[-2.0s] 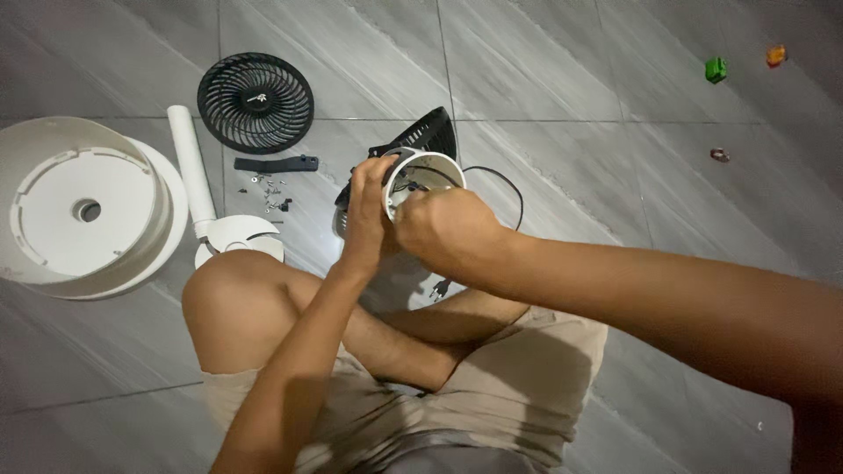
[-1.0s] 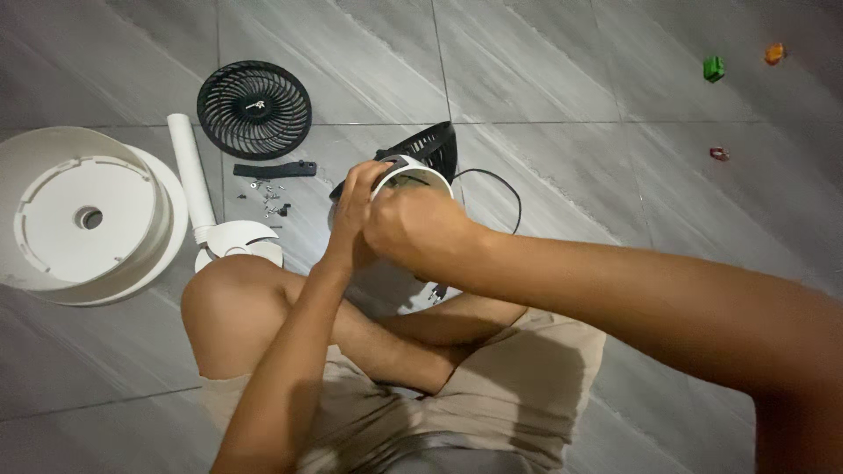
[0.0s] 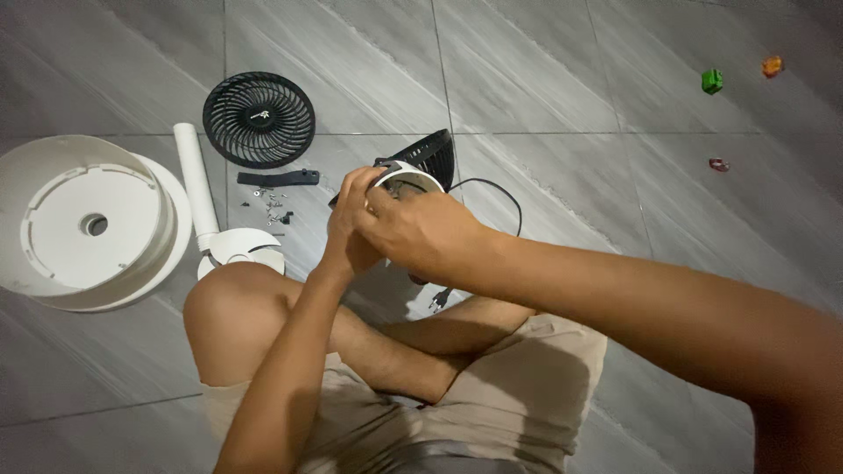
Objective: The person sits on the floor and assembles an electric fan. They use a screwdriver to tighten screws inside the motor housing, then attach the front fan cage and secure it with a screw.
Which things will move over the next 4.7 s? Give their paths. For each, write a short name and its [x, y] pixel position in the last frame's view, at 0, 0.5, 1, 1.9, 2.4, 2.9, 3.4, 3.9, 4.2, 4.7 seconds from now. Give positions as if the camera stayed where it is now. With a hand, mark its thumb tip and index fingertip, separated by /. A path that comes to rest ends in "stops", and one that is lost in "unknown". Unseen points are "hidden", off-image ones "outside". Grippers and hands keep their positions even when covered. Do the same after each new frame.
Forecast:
black-handled screwdriver: hidden [394, 211] [397, 212] [399, 212] [423, 205] [480, 230] [464, 259] stops
black tweezers: hidden hidden hidden hidden hidden hidden [452, 237] [460, 237] [490, 224] [420, 226]
left hand: [400, 219]/[379, 169] [410, 233]/[382, 168] [411, 232]/[378, 166] [410, 230]/[380, 169] [409, 227]/[381, 166] [403, 227]/[380, 170] [404, 226]/[379, 171] [402, 226]/[380, 172] [403, 227]/[377, 168] [409, 233]/[381, 172]
right hand: [401, 247]/[384, 218] [417, 238]/[416, 219] [418, 239]/[414, 216] [417, 231]/[409, 213] [434, 221]/[428, 203] [476, 230]/[478, 227] [463, 253]/[469, 246] [451, 267]/[458, 264] [493, 237]/[494, 222] [441, 235]/[431, 220]

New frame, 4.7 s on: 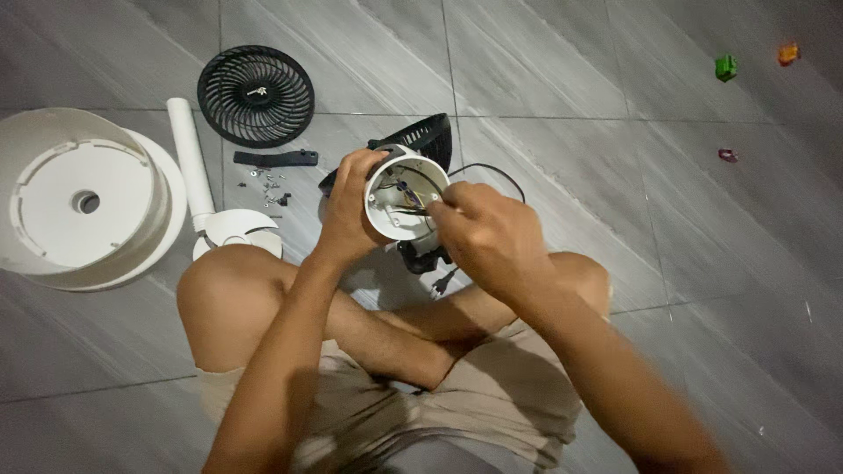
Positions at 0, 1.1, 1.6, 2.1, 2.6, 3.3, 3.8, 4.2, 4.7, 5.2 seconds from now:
white fan motor housing with attached motor and black rear cage: [407, 198] [405, 196] [404, 198] [407, 195] [424, 200] [425, 198] [428, 194] [427, 196] [429, 199] [430, 191]
black-handled screwdriver: [476, 243] [476, 243] [476, 243] [476, 243] [476, 243] [476, 243] [476, 243] [476, 243] [485, 235] [494, 226]
black tweezers: [421, 211] [390, 200] [390, 202] [431, 192] [354, 102] [304, 165] [398, 49] [499, 207] [475, 213] [481, 210]
left hand: [410, 218]/[381, 153] [409, 216]/[381, 152] [408, 217]/[381, 154] [409, 219]/[382, 152] [420, 224]/[398, 158] [419, 230]/[409, 160] [422, 227]/[413, 154] [422, 215]/[405, 153] [423, 212]/[409, 156] [426, 209]/[404, 146]
right hand: [444, 220]/[433, 205] [415, 218]/[408, 209] [415, 216]/[407, 206] [451, 199]/[449, 188] [367, 106]/[362, 94] [315, 155]/[311, 153] [416, 57]/[415, 54] [509, 206]/[506, 206] [486, 216]/[488, 219] [484, 228]/[491, 221]

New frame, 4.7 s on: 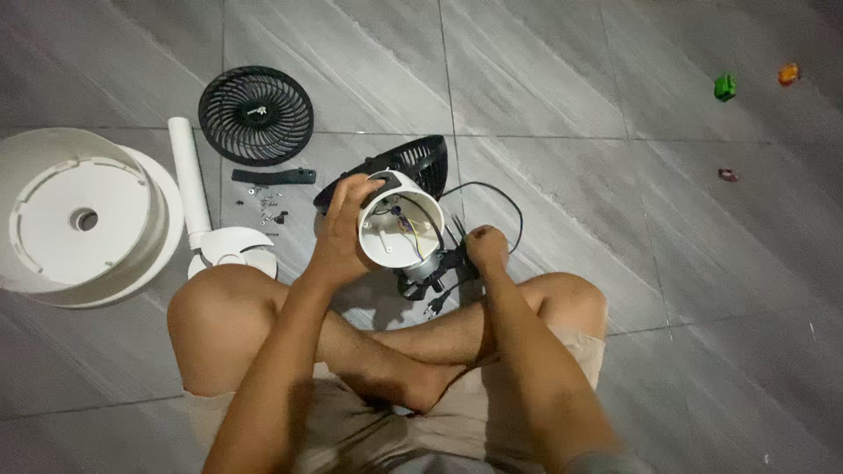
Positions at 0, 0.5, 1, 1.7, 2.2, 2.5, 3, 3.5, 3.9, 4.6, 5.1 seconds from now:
white fan motor housing with attached motor and black rear cage: [400, 224] [400, 216] [394, 206] stops
black-handled screwdriver: [464, 256] [472, 247] [448, 268] [385, 243] [380, 242] [369, 240] [361, 243] hidden hidden hidden hidden
left hand: [396, 235]/[379, 182] [398, 233]/[373, 173] [404, 232]/[366, 164] [402, 231]/[364, 165] [398, 226]/[363, 165] [391, 217]/[365, 164] [391, 213]/[364, 168] [385, 224]/[361, 174] [387, 215]/[357, 168] [385, 214]/[359, 172] [397, 228]/[362, 174]
right hand: [471, 234]/[474, 236] [467, 246]/[475, 239] [451, 262]/[452, 240] [386, 239]/[393, 222] [382, 239]/[391, 229] [380, 241]/[389, 235] [370, 239]/[393, 240] [372, 254]/[397, 242] [391, 251]/[395, 233] [393, 256]/[399, 239] [397, 260]/[401, 231]

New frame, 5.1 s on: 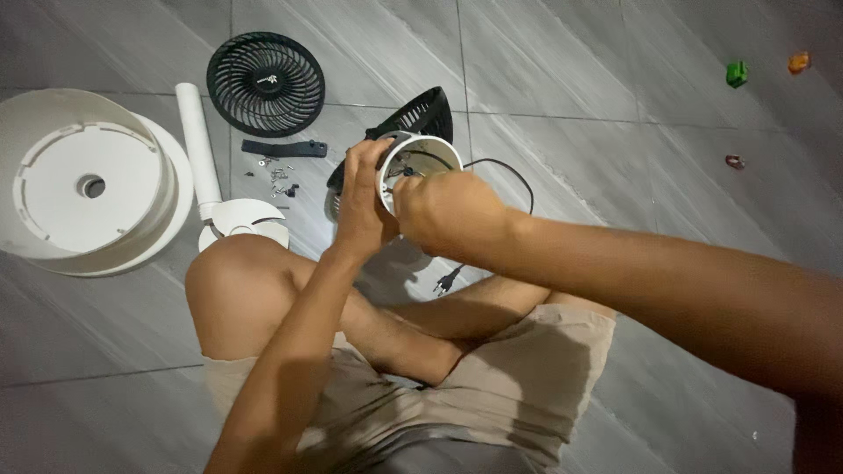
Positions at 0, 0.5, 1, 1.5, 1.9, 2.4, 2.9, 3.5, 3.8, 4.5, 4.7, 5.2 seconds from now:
left hand: [420, 201]/[391, 143] [424, 199]/[398, 145] [421, 205]/[399, 148] [420, 202]/[395, 143] [417, 192]/[392, 143] [420, 198]/[404, 149] [419, 190]/[403, 145] [413, 193]/[390, 142] [410, 198]/[394, 142] [405, 188]/[390, 137] [410, 197]/[389, 136] [419, 209]/[391, 136]
right hand: [423, 231]/[427, 201] [428, 224]/[431, 210] [435, 225]/[437, 210] [421, 220]/[441, 216] [410, 227]/[411, 198] [408, 220]/[405, 179] [413, 214]/[401, 180] [417, 213]/[406, 197] [415, 216]/[413, 195] [414, 220]/[402, 193] [416, 217]/[410, 197] [424, 209]/[420, 189]

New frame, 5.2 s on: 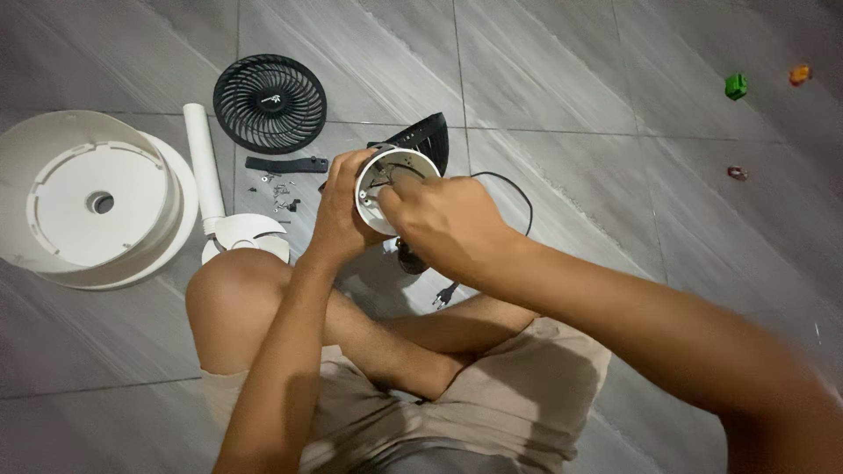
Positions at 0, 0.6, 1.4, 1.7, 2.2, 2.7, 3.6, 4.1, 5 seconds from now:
white fan motor housing with attached motor and black rear cage: [398, 191] [405, 191] [402, 193] [401, 190] [405, 192] [401, 191] [401, 194] [401, 195] [420, 201]
black-handled screwdriver: [385, 204] [494, 226] [463, 243] [459, 254] [459, 254] hidden hidden hidden hidden
black tweezers: hidden [473, 221] [471, 221] [476, 212] [488, 182] [390, 196] [382, 200] [386, 199] [377, 111]
left hand: [405, 221]/[373, 150] [406, 211]/[379, 148] [400, 211]/[377, 151] [403, 210]/[374, 148] [410, 213]/[376, 151] [411, 220]/[375, 149] [414, 224]/[376, 153] [412, 219]/[376, 153] [415, 232]/[392, 160]
right hand: [404, 221]/[399, 202] [485, 222]/[483, 225] [468, 235]/[478, 224] [473, 218]/[479, 217] [494, 191]/[494, 176] [414, 207]/[411, 200] [404, 209]/[401, 206] [406, 211]/[405, 207] [379, 116]/[378, 104]

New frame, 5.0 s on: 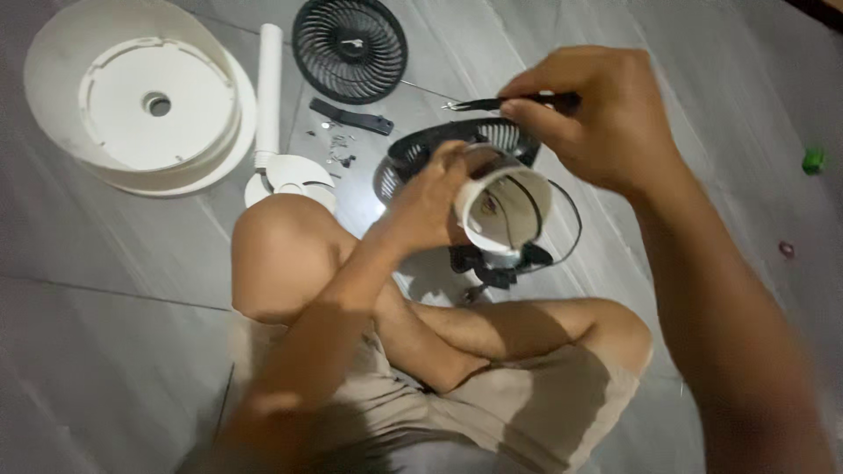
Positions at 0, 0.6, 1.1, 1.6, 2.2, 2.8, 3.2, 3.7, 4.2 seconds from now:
white fan motor housing with attached motor and black rear cage: [503, 204] [529, 230] [524, 223] [520, 215] [514, 222] [512, 243] [513, 250] [510, 256] [505, 264]
black tweezers: [507, 103] [374, 140] [366, 130] [597, 149] hidden hidden hidden hidden hidden
black plastic bracket arm: hidden hidden hidden hidden hidden hidden hidden [471, 116] [429, 121]
left hand: [486, 233]/[488, 154] [484, 236]/[525, 198] [482, 231]/[524, 192] [494, 248]/[521, 179] [494, 252]/[520, 189] [492, 246]/[529, 242] [492, 250]/[530, 249] [491, 263]/[530, 257] [483, 264]/[531, 260]
right hand: [509, 110]/[511, 96] [385, 131]/[382, 131] [378, 125]/[372, 122] [601, 153]/[598, 156] [524, 217]/[531, 205] [451, 157]/[469, 161] [456, 145]/[473, 152] [456, 123]/[475, 127] [438, 92]/[425, 97]

